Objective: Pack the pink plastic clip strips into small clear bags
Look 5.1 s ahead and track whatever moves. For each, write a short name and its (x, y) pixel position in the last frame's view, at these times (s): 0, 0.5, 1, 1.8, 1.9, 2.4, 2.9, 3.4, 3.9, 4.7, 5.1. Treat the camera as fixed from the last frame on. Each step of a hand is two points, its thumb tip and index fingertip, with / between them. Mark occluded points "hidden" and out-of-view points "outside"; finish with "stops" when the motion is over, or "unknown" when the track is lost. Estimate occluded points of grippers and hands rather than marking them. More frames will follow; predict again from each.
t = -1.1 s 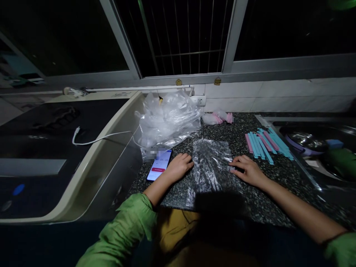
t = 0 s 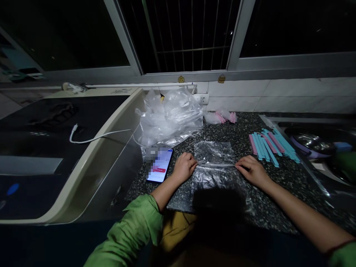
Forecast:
small clear plastic bag: (216, 169) (213, 154) (203, 166) (201, 169) (203, 169) (211, 173) (210, 171) (208, 159) (204, 157) stops
left hand: (197, 163)/(196, 164) (188, 141)/(188, 142) (203, 193)/(204, 195) (222, 195)/(221, 191) (225, 202)/(218, 187) (195, 180)/(198, 172) (193, 176)/(198, 176) (192, 162)/(195, 160) (192, 159)/(188, 147) (203, 170)/(199, 169) (203, 170)/(200, 166)
right hand: (236, 165)/(235, 167) (238, 140)/(236, 142) (230, 159)/(228, 160) (223, 182)/(219, 182) (223, 180)/(220, 181) (231, 175)/(229, 177) (225, 170)/(221, 169) (223, 162)/(223, 166) stops

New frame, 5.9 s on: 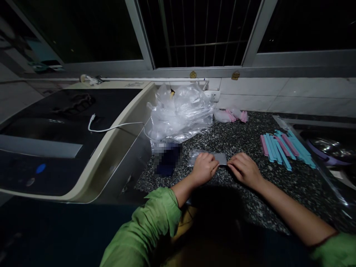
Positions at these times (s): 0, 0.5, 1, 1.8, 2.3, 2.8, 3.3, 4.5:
small clear plastic bag: (210, 157) (216, 158) (212, 157) (211, 155) (212, 159) (219, 160) (224, 159) (217, 164)
left hand: (220, 164)/(217, 165) (217, 164)/(215, 161) (194, 160)/(190, 149) (182, 155)/(175, 147) (178, 156)/(173, 147) (223, 174)/(220, 162) (219, 158)/(220, 162) (214, 145)/(213, 148)
right hand: (229, 165)/(227, 165) (233, 163)/(230, 163) (233, 163)/(230, 163) (234, 162)/(232, 163) (232, 163)/(231, 164) (235, 163)/(232, 164) (235, 162)/(235, 156) (224, 169)/(227, 174)

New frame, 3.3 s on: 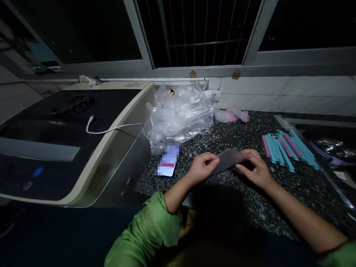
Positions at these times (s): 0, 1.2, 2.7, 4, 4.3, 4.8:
small clear plastic bag: (225, 160) (218, 165) (223, 176) (219, 171) stops
left hand: (220, 160)/(220, 164) (214, 146)/(213, 149) (227, 164)/(225, 165) (217, 153)/(217, 156) (221, 156)/(219, 158) (219, 156)/(218, 159)
right hand: (236, 163)/(236, 158) (225, 171)/(228, 175) (237, 160)/(237, 163) (222, 155)/(222, 154) (225, 155)/(225, 158) (284, 144)/(285, 146)

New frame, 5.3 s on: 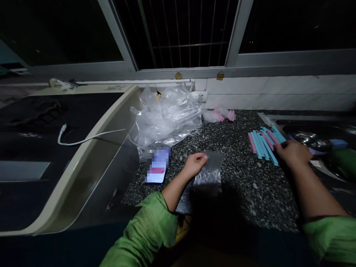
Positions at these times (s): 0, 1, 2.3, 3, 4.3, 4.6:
small clear plastic bag: (208, 173) (204, 171) (203, 174) (204, 172) (201, 170) (200, 170)
pink plastic clip strip: (274, 138) (219, 144) (210, 157) (208, 160) (201, 157) (200, 157)
left hand: (210, 157)/(209, 161) (206, 155)/(204, 159) (207, 154)/(204, 159) (201, 153)/(202, 156) (169, 176)/(166, 168) (165, 182)/(162, 171)
right hand: (274, 143)/(282, 145) (229, 150)/(230, 149) (219, 162)/(219, 161) (215, 162)/(216, 161) (210, 157)/(212, 157) (210, 157)/(212, 157)

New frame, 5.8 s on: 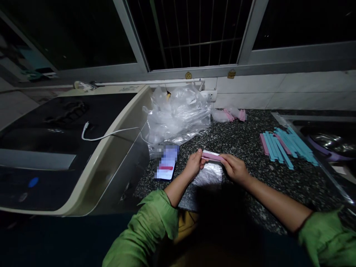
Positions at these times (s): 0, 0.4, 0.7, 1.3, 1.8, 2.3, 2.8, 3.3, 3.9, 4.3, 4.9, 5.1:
small clear plastic bag: (209, 171) (209, 170) (210, 171) (210, 168) (198, 167) (207, 168) (209, 170) (206, 168) (208, 172) stops
pink plastic clip strip: (213, 157) (219, 151) (223, 149) (222, 150) (216, 152) (215, 153) (214, 155) (214, 155) (212, 156) stops
left hand: (202, 147)/(206, 159) (202, 153)/(200, 155) (202, 156)/(203, 158) (208, 152)/(203, 148) (192, 153)/(191, 148) (204, 154)/(200, 151) (206, 154)/(204, 156) (203, 152)/(203, 154) (212, 156)/(209, 158) (213, 162)/(210, 158) (210, 156)/(206, 158) (208, 155)/(205, 158)
right hand: (222, 160)/(216, 158) (225, 155)/(223, 151) (229, 153)/(228, 149) (227, 154)/(225, 151) (221, 155)/(219, 152) (222, 157)/(219, 155) (219, 159)/(217, 157) (220, 159)/(220, 159) (219, 162)/(218, 158) (218, 162)/(215, 159) (219, 161)/(218, 157) (219, 162)/(218, 161)

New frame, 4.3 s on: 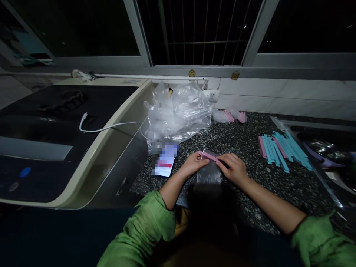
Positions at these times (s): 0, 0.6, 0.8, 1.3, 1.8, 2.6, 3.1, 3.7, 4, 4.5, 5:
small clear plastic bag: (209, 172) (210, 171) (209, 171) (214, 169) (209, 169) (209, 168) (217, 148) (223, 122) (223, 120) (221, 122) (221, 124)
pink plastic clip strip: (210, 157) (212, 158) (212, 158) (219, 152) (210, 152) (214, 152) (224, 136) (231, 118) (231, 117) (228, 119) (228, 121)
left hand: (213, 161)/(209, 157) (210, 155)/(205, 158) (208, 154)/(204, 158) (213, 160)/(205, 170) (204, 151)/(203, 150) (210, 158)/(208, 158) (211, 148)/(211, 144) (220, 134)/(218, 125) (220, 132)/(219, 124) (218, 140)/(219, 134) (189, 177)/(190, 170)
right hand: (217, 162)/(214, 159) (218, 160)/(217, 157) (217, 162)/(217, 161) (226, 155)/(225, 155) (215, 166)/(216, 167) (223, 157)/(223, 155) (230, 142)/(232, 142) (235, 126)/(236, 127) (234, 123)/(236, 125) (235, 126)/(237, 125) (214, 144)/(215, 144)

